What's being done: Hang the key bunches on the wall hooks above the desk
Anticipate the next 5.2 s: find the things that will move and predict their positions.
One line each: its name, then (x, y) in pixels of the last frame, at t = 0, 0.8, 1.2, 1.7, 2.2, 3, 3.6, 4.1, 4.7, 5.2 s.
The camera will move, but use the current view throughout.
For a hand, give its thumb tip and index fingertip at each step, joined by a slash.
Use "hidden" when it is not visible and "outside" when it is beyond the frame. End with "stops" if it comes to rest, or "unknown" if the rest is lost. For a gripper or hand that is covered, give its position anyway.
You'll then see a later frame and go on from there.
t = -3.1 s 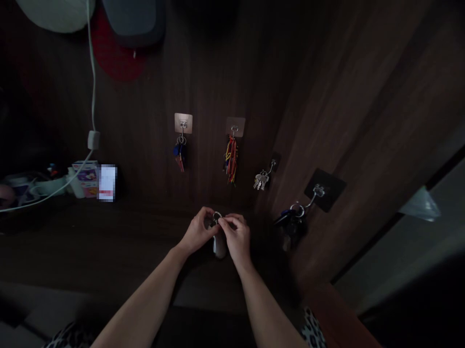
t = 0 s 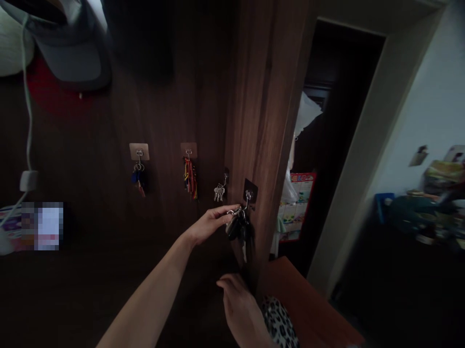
key bunch with blue tags: (138, 179) (138, 179) (138, 179) (138, 179) (138, 179) (138, 179) (138, 179) (138, 179) (138, 174) (134, 170)
left hand: (234, 218)/(239, 207) (227, 227)/(229, 225) (187, 249)/(191, 248) (141, 262)/(145, 258) (143, 264)/(147, 262) (148, 217)/(155, 199) (154, 220)/(157, 200) (155, 221)/(161, 203) (142, 178)/(124, 172) (141, 172)/(136, 170)
right hand: (231, 292)/(215, 288) (229, 290)/(214, 286) (226, 290)/(214, 286) (220, 288)/(212, 288) (181, 285)/(172, 287) (195, 212)/(194, 197) (198, 211)/(201, 195) (199, 208)/(201, 194) (173, 249)/(172, 255) (172, 249)/(171, 255)

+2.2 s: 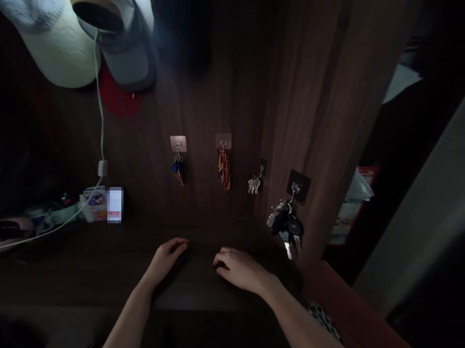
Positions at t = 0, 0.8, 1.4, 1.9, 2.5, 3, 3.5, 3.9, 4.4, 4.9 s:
key bunch with blue tags: (178, 168) (178, 168) (178, 168) (178, 168) (178, 164) (174, 160) (172, 149) (160, 146) (180, 231) (185, 232)
left hand: (187, 244)/(189, 242) (193, 203)/(196, 187) (196, 206)/(196, 189) (197, 207)/(200, 192) (182, 168)/(167, 162) (181, 162)/(176, 160) (181, 151)/(178, 151) (172, 140)/(170, 145) (183, 239)/(190, 227) (231, 166)/(221, 164)
right hand: (221, 269)/(213, 268) (234, 202)/(232, 187) (237, 201)/(237, 186) (237, 198)/(237, 185) (210, 235)/(209, 240) stops

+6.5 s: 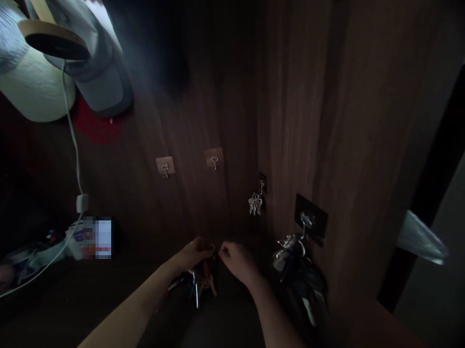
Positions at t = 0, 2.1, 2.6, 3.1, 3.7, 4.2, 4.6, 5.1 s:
bunch of small silver keys: (255, 203) (252, 187) (252, 184) (250, 191) (248, 200) (245, 204) hidden hidden
right hand: (222, 252)/(219, 257) (230, 256)/(227, 258) (230, 257)/(227, 258) (229, 256)/(226, 259) (228, 258)/(225, 259) (229, 258)/(226, 261) (226, 276)/(227, 282) (226, 275)/(227, 282)

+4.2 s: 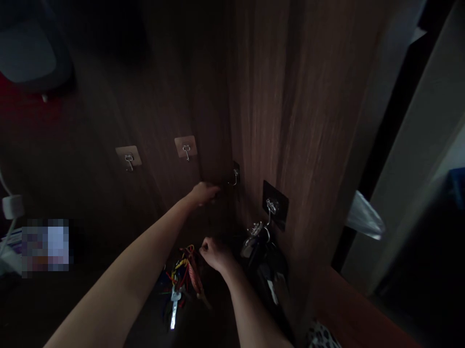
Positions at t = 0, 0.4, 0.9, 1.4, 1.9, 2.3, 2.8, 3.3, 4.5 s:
key ring with silver-grey fob: (250, 243) (250, 243) (250, 243) (250, 243) (254, 237) hidden hidden hidden (164, 251)
key bunch with red and yellow cords: (187, 274) (187, 274) (187, 274) (187, 274) (187, 274) (187, 274) (187, 274) (187, 274) (185, 284)
bunch of small silver keys: (219, 194) hidden hidden hidden (177, 257) stops
bunch of black car keys: (270, 267) (270, 267) (270, 267) (270, 267) (267, 261) (238, 231) (237, 210) (168, 266) (160, 278)
left hand: (219, 190)/(218, 195) (230, 204)/(229, 196) (222, 183)/(225, 174) (241, 216)/(245, 217) (277, 263)/(261, 246) (240, 247)/(240, 225) (233, 220)/(238, 199) (168, 242)/(168, 235) (167, 271)/(161, 245)
right hand: (204, 250)/(202, 252) (200, 267)/(202, 273) (201, 267)/(202, 273) (203, 266)/(200, 266) (235, 344)/(220, 334) (251, 309)/(244, 288) (247, 249)/(256, 216) (224, 262)/(221, 244) (181, 256)/(184, 238)

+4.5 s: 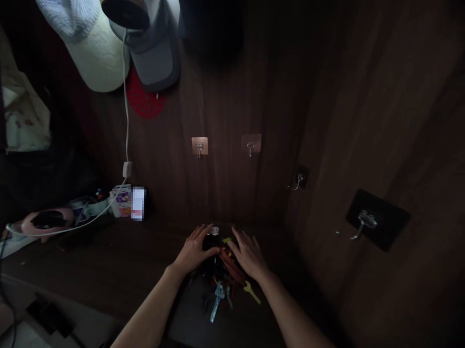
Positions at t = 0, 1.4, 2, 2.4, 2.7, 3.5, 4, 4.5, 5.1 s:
key ring with silver-grey fob: (214, 233) (204, 240) stops
bunch of black car keys: (209, 254) (208, 270) stops
left hand: (217, 251)/(212, 226) (189, 235)/(192, 257) (175, 225)/(190, 248) (179, 221)/(192, 246) (218, 220)/(219, 224) (237, 229)/(244, 227) (233, 230)/(236, 224) (232, 230)/(229, 222) (231, 232)/(232, 229)
right hand: (230, 242)/(232, 227) (248, 239)/(246, 257) (265, 224)/(253, 250) (261, 222)/(252, 247) (261, 239)/(251, 229) (261, 244)/(254, 236) (252, 232)/(247, 230) (242, 229)/(240, 231) (237, 235)/(238, 237)

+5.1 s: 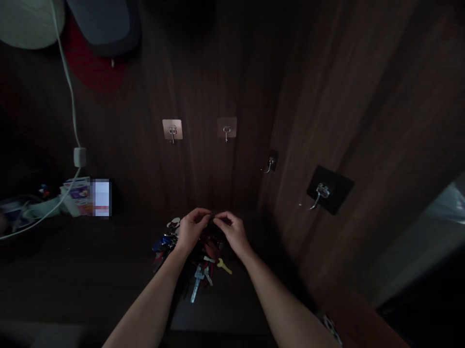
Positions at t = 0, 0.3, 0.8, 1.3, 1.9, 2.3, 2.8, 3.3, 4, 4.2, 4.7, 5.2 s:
key bunch with blue tags: (161, 246) (161, 246) (161, 246) (161, 246) (161, 246) (161, 246) (161, 246) (161, 246) (161, 246) (149, 255) (140, 259) (143, 257)
key bunch with red and yellow cords: (210, 252) (210, 252) (210, 252) (210, 252) (210, 252) (210, 252) (210, 252) (210, 252) (200, 263) (190, 262) (183, 255) (170, 235)
bunch of black car keys: (190, 259) (190, 259) (190, 259) (190, 259) (190, 259) (190, 259) (190, 259) (190, 259) (176, 283) (173, 278) (165, 264) (158, 252)
small dark key on a ring: (212, 218) (217, 219) (220, 218) (221, 217) (241, 197) (257, 177) (263, 180) stops
left hand: (209, 216)/(210, 214) (212, 217)/(213, 215) (213, 213)/(214, 214) (207, 212)/(210, 207) (174, 227)/(178, 225) (175, 227)/(178, 226) (175, 227)/(178, 226) (175, 227)/(179, 224) (209, 249)/(208, 251) (198, 239)/(197, 246) (186, 231)/(188, 227) (210, 243)/(207, 229)
right hand: (215, 219)/(216, 220) (218, 218)/(219, 220) (221, 218)/(222, 220) (224, 210)/(225, 211) (244, 191)/(247, 191) (258, 172)/(259, 173) (258, 190)/(260, 189) (228, 216)/(229, 213) (221, 234)/(216, 233) (223, 231)/(221, 230) (225, 233)/(224, 232) (210, 229)/(213, 228)

